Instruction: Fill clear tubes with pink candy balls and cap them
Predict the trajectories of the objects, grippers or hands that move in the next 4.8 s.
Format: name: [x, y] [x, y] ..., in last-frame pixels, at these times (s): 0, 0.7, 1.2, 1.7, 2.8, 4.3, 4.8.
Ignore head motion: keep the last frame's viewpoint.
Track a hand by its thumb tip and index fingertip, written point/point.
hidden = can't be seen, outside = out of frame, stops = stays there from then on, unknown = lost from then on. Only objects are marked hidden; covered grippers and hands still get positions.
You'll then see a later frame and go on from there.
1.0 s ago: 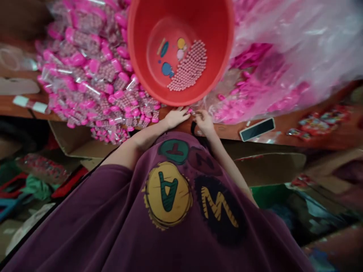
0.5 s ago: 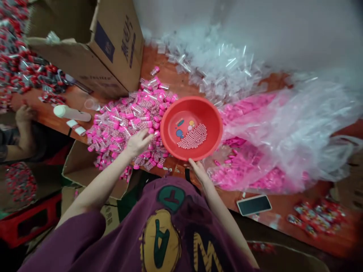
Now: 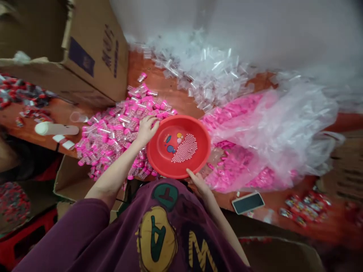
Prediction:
red plastic basin: [179, 147] [180, 145] [180, 145] [180, 145] [180, 145] [145, 151] [158, 160]
bunch of empty clear tubes: hidden [207, 101] [206, 99] [232, 112] [200, 179] hidden hidden
clear plastic tube: hidden hidden hidden hidden hidden [193, 202] [172, 172]
left hand: [157, 122]/[159, 120] [203, 109]/[200, 97] unknown
right hand: [188, 169]/[188, 172] [207, 114]/[208, 107] [202, 99]/[206, 96] [227, 124]/[233, 115] [199, 185]/[205, 180] [199, 205]/[196, 191] [170, 173]/[168, 169]

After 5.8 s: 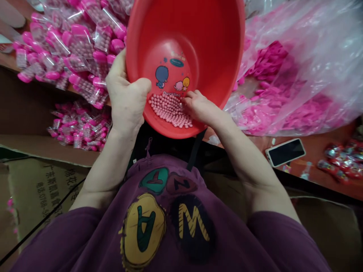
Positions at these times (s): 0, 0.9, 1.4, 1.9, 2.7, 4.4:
red plastic basin: [185, 57] [167, 62] [166, 62] [158, 69] [137, 67] [152, 58]
clear plastic tube: [185, 102] [184, 96] [189, 88] [211, 82] [214, 75] hidden
left hand: [151, 82]/[145, 57] [136, 88]/[125, 61] [134, 85]/[120, 69] [126, 94]/[116, 66] [119, 94]/[100, 60] [124, 101]/[111, 65]
right hand: [183, 106]/[180, 108] [180, 102]/[181, 82] [182, 91]/[192, 71] [218, 73]/[217, 66] [211, 75]/[210, 71] [204, 98]/[203, 95]

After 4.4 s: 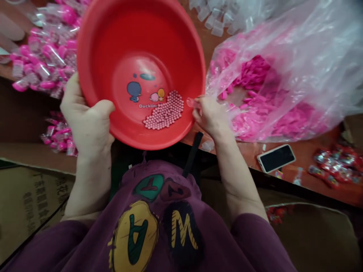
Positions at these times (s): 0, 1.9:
clear plastic tube: [192, 103] [154, 116]
left hand: [112, 110]/[99, 77] [110, 99]/[95, 74]
right hand: [194, 106]/[193, 102] [152, 122]/[150, 111]

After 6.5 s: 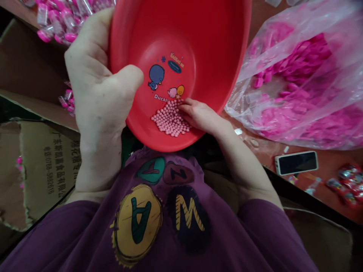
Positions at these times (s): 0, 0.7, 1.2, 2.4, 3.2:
red plastic basin: [179, 60] [162, 65] [159, 59] [159, 68] [161, 70]
clear plastic tube: [180, 108] [186, 94] [186, 103] [201, 89] [206, 78]
left hand: [145, 69]/[144, 16] [118, 84]/[110, 39] [116, 84]/[109, 42] [118, 85]/[109, 40] [121, 83]/[109, 39]
right hand: [183, 113]/[176, 113] [179, 102]/[183, 84] [183, 109]/[181, 97] [192, 89]/[206, 77] [198, 81]/[211, 63]

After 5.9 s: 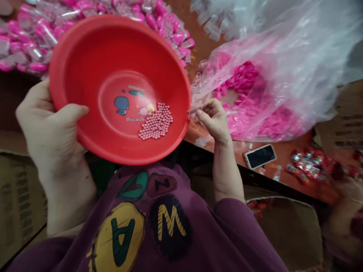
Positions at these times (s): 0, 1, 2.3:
clear plastic tube: [196, 113] [156, 120] [151, 111]
left hand: [88, 111]/[74, 79] [90, 113]/[76, 72] [86, 113]/[75, 71]
right hand: [195, 110]/[199, 109] [160, 122]/[152, 119] [151, 117]/[149, 101]

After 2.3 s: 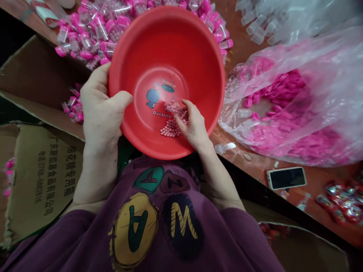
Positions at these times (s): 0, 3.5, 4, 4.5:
red plastic basin: [167, 82] [155, 82] [150, 87] [147, 83]
clear plastic tube: hidden [190, 105] [162, 122] [172, 106]
left hand: [127, 102]/[128, 62] [125, 112]/[131, 55] [136, 84]/[111, 55] [112, 98]/[103, 53]
right hand: [177, 115]/[179, 99] [188, 104]/[184, 100] [165, 131]/[158, 126] [165, 112]/[172, 93]

